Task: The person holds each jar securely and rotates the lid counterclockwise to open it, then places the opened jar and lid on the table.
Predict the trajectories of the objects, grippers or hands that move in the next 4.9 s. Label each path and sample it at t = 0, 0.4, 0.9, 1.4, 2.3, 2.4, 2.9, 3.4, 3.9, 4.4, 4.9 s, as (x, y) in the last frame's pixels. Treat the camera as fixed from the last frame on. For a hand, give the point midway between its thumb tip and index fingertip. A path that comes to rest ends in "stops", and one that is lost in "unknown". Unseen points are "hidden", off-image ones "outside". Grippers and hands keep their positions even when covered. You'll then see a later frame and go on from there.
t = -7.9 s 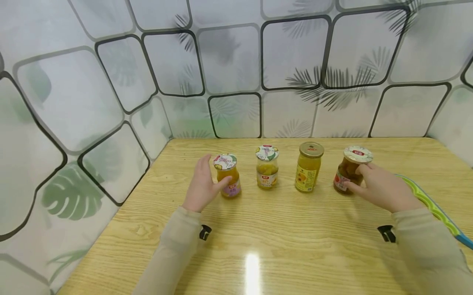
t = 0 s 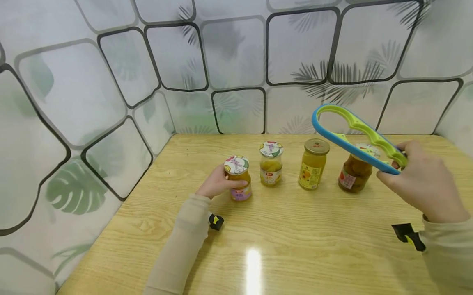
small jar of orange fruit with purple label: (239, 184) (243, 187) (249, 191) (254, 195) (256, 198) (256, 198) (257, 199) (257, 200) stops
white patterned lid of the purple-label jar: (236, 165) (241, 169) (246, 172) (251, 175) (254, 177) (254, 177) (255, 178) (256, 180) stops
blue and green jar opener: (361, 141) (333, 156) (315, 164) (298, 178) (288, 186) (288, 187) (286, 188) (286, 190) (290, 189) (288, 189) (286, 190)
left hand: (245, 173) (249, 177) (255, 183) (260, 186) (263, 186) (263, 186) (263, 187) (264, 189) stops
right hand: (386, 163) (358, 173) (343, 182) (327, 191) (316, 197) (315, 197) (314, 199) (313, 200) (318, 200) (315, 199) (313, 201)

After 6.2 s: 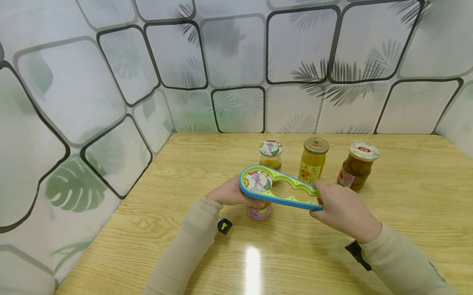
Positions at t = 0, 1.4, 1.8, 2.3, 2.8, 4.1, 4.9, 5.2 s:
small jar of orange fruit with purple label: (259, 203) (263, 196) (262, 198) (260, 199) (259, 199) (256, 202) (253, 210) (252, 211)
left hand: (265, 191) (270, 180) (269, 179) (267, 177) (268, 177) (264, 182) (265, 196) (260, 195)

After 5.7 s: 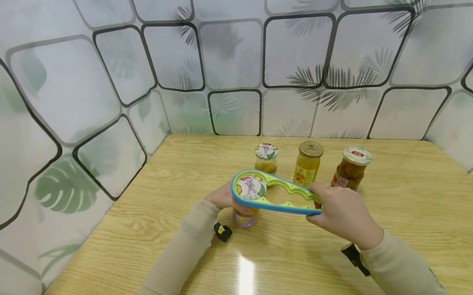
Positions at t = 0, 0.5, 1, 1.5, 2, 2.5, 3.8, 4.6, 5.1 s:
small jar of orange fruit with purple label: (245, 211) (244, 207) (243, 202) (238, 192) (229, 181) (223, 175) (221, 173) stops
white patterned lid of the purple-label jar: (251, 188) (253, 184) (253, 183) (255, 183) (255, 183) (256, 183) (255, 186) (249, 189) (234, 187)
blue and green jar opener: (280, 195) (281, 193) (282, 192) (283, 191) (284, 191) (283, 192) (282, 194) (276, 195) (260, 193)
left hand: (255, 195) (255, 192) (252, 190) (248, 183) (234, 171) (225, 166) stops
right hand: (309, 204) (310, 204) (311, 205) (312, 205) (312, 205) (312, 205) (309, 206) (301, 205) (284, 203)

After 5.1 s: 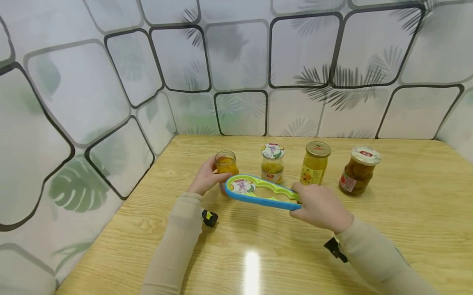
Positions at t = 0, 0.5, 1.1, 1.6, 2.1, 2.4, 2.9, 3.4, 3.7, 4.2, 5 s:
white patterned lid of the purple-label jar: (242, 187) (233, 194) (223, 204) (225, 202) (223, 201) (222, 200) (240, 201) stops
blue and green jar opener: (267, 193) (259, 204) (252, 216) (251, 214) (248, 213) (245, 213) (246, 214) (252, 210) (257, 203) (274, 171) (294, 148)
right hand: (291, 204) (281, 220) (269, 234) (262, 230) (259, 228) (258, 227) (260, 229) (266, 222) (274, 217) (293, 194) (310, 165)

